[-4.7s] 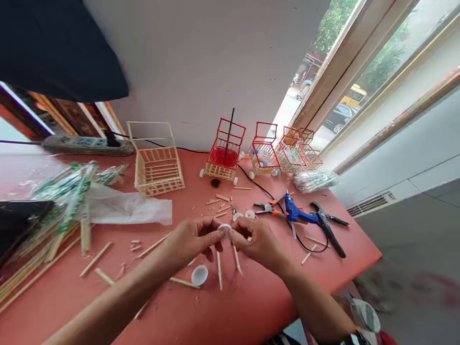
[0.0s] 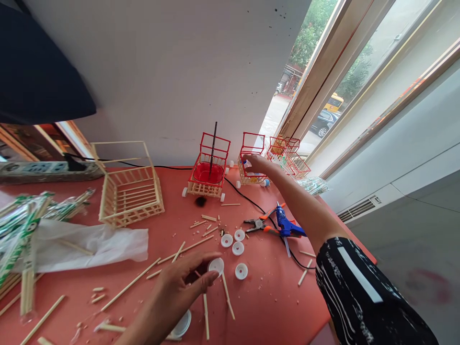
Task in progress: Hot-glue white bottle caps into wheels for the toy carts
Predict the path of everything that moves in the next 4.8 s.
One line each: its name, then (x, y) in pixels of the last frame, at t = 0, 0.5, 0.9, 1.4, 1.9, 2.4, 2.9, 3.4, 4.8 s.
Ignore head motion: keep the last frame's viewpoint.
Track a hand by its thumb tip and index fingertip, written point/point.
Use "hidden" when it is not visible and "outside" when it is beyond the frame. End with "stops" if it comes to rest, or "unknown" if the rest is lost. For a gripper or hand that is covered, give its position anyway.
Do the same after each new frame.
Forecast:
white bottle cap without hole: (216, 267) (216, 267) (216, 267) (216, 267) (215, 268) (215, 267) (215, 266) (255, 277) (255, 267)
left hand: (217, 269)/(222, 258) (217, 269)/(221, 258) (218, 268)/(220, 258) (216, 270)/(220, 259) (215, 270)/(219, 259) (217, 269)/(221, 259) (221, 269)/(220, 259) (238, 286)/(231, 280) (216, 268)/(218, 266)

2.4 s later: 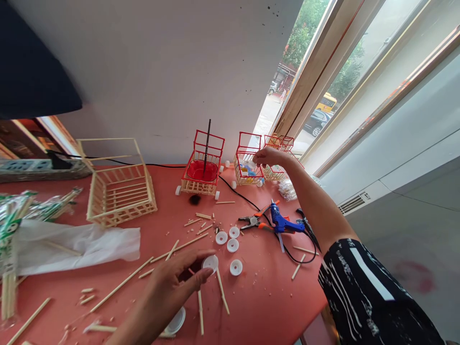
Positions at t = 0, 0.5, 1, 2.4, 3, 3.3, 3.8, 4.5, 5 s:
white bottle cap without hole: (210, 264) (209, 262) (250, 272) (249, 263) stops
blue hot glue gun: (278, 219) (278, 219) (278, 219) (278, 218) (312, 206) (292, 242) (271, 270) (271, 264) (271, 265)
left hand: (212, 266)/(216, 255) (215, 265)/(214, 255) (232, 281)/(226, 275) (210, 265)/(212, 263) (226, 269)/(229, 254) (230, 272)/(231, 266) (225, 268)/(234, 261) (231, 268)/(236, 263) (231, 268)/(233, 266)
right hand: (258, 162)/(255, 166) (226, 271)/(211, 240) (245, 281)/(243, 270) (291, 230)/(287, 218) (304, 221)/(299, 218) (293, 260)/(280, 256) (275, 281)/(271, 288) stops

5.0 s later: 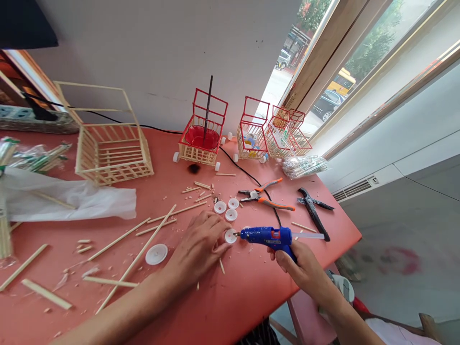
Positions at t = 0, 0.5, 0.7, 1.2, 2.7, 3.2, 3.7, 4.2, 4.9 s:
white bottle cap with center hole: (231, 236) (231, 235) (231, 235) (230, 234) (253, 195) stops
blue hot glue gun: (269, 237) (266, 238) (265, 237) (266, 237) (285, 197) (281, 196) stops
left hand: (229, 236)/(232, 234) (229, 236)/(232, 232) (229, 236)/(232, 232) (230, 235)/(232, 231) (251, 199)/(253, 195) stops
right hand: (273, 247)/(267, 254) (268, 248)/(271, 258) (267, 247)/(273, 257) (268, 246)/(274, 257) (286, 205)/(287, 216) (282, 204)/(285, 215) (282, 205)/(284, 214) (281, 204)/(286, 214) (280, 205)/(288, 215)

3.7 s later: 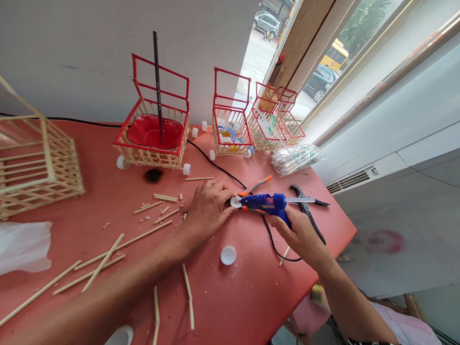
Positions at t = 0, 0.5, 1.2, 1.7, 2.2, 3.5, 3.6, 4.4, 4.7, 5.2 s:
blue hot glue gun: (268, 203) (267, 202) (265, 203) (267, 202) (265, 203) (266, 203) (267, 203) (280, 198) (300, 193) (312, 192)
right hand: (271, 214)/(274, 224) (270, 213)/(276, 225) (269, 214)/(278, 226) (269, 213)/(278, 224) (268, 215)/(279, 226) (270, 213)/(276, 224) (270, 213)/(276, 223) (279, 211)/(281, 218) (295, 208)/(288, 213) (309, 207)/(295, 213)

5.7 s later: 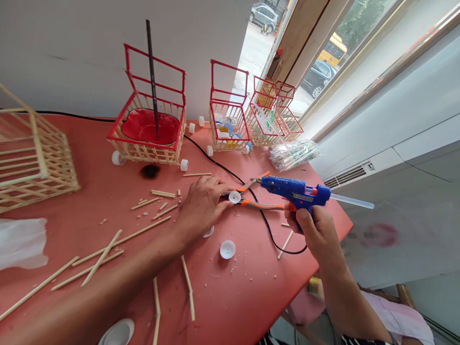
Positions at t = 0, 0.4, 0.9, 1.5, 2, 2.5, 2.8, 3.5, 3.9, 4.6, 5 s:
blue hot glue gun: (298, 192) (297, 192) (325, 181) (311, 197) (258, 221) (252, 227) (247, 233) (244, 234) (248, 232) (259, 231) (260, 231)
left hand: (230, 199)/(236, 193) (229, 200)/(237, 189) (208, 187)/(225, 164) (182, 208)/(189, 202) (203, 231)/(205, 227) (206, 235)/(209, 235) (206, 237)/(209, 238) (206, 238)/(206, 240) (202, 236)/(205, 239) (205, 234)/(211, 223) (203, 234)/(211, 223)
right hand: (296, 206)/(285, 214) (294, 206)/(282, 212) (326, 198)/(296, 203) (326, 218)/(292, 223) (264, 235)/(260, 245) (256, 241)/(256, 249) (252, 245)/(257, 253) (248, 244)/(258, 253) (253, 244)/(260, 254) (261, 244)/(267, 256) (261, 246)/(269, 257)

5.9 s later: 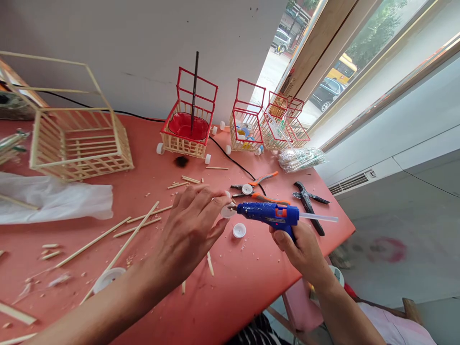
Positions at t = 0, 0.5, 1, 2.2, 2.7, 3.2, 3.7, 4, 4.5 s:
blue hot glue gun: (272, 214) (274, 216) (274, 217) (275, 221) (276, 222) (273, 223) stops
right hand: (273, 225)/(274, 238) (275, 228)/(278, 243) (275, 231)/(277, 244) (274, 233)/(276, 246) (274, 234)/(277, 248) stops

